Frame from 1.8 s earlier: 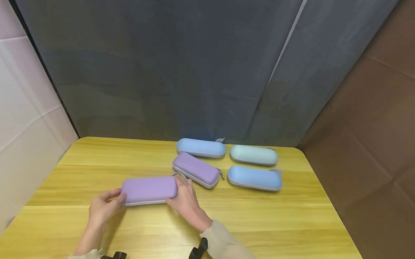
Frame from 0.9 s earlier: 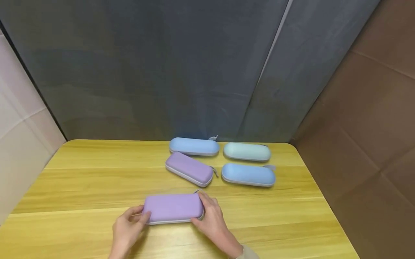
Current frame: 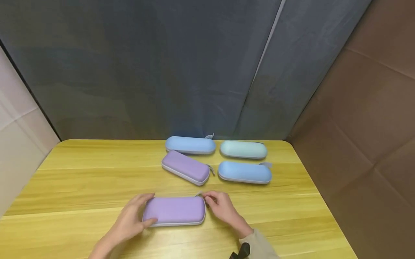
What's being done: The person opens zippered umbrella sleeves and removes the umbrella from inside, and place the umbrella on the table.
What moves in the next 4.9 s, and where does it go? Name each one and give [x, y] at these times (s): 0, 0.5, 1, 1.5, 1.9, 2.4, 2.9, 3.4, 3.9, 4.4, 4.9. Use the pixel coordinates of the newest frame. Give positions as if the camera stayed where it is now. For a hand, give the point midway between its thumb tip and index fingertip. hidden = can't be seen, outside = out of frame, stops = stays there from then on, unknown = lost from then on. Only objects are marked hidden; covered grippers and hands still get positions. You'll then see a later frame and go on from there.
purple zippered umbrella case: [174, 212] [174, 212] [174, 211] [174, 212] [174, 212] [174, 212] [174, 211] [172, 213] [171, 215] [170, 219] [171, 221]
left hand: [148, 206] [148, 207] [148, 208] [147, 209] [148, 209] [148, 209] [148, 210] [147, 214] [147, 219] [150, 229] [152, 235]
right hand: [195, 194] [191, 196] [191, 195] [193, 194] [197, 198] [201, 204] [202, 209] [200, 214] [197, 216] [189, 219] [182, 221]

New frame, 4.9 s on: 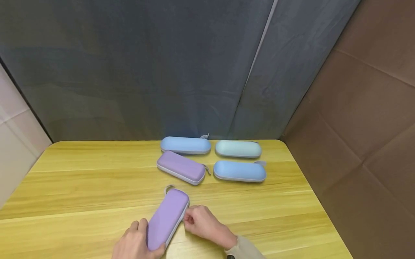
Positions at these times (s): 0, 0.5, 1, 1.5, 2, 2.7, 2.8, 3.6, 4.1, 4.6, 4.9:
left hand: [148, 236] [156, 196] [165, 202] [159, 205] [156, 207] [144, 212] [143, 214] [143, 222] [140, 224] stops
right hand: [178, 221] [178, 218] [178, 216] [176, 212] [176, 218] [185, 221] [188, 221] [194, 223] [193, 227] [176, 236] [157, 242]

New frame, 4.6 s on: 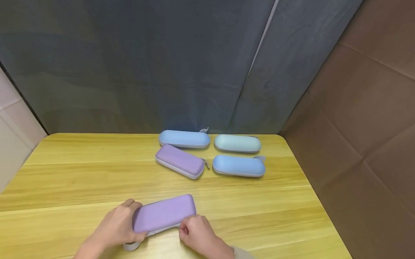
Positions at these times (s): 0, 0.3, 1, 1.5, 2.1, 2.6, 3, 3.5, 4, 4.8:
left hand: [138, 219] [137, 219] [131, 220] [132, 207] [145, 189] [159, 186] [168, 195] [163, 198] [143, 206] [141, 211]
right hand: [174, 230] [155, 235] [172, 204] [182, 211] [178, 225] [169, 235] [181, 209] [180, 204] [165, 205] [157, 207]

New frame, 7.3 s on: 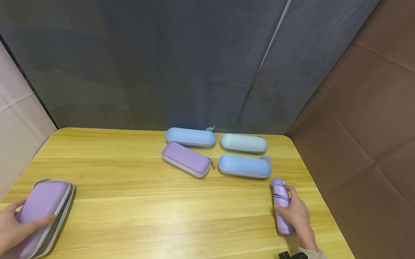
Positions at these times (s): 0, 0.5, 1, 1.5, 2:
left hand: [33, 206] [31, 209] [47, 188] [127, 159] unknown
right hand: [271, 195] [273, 197] [272, 193] [219, 173] unknown

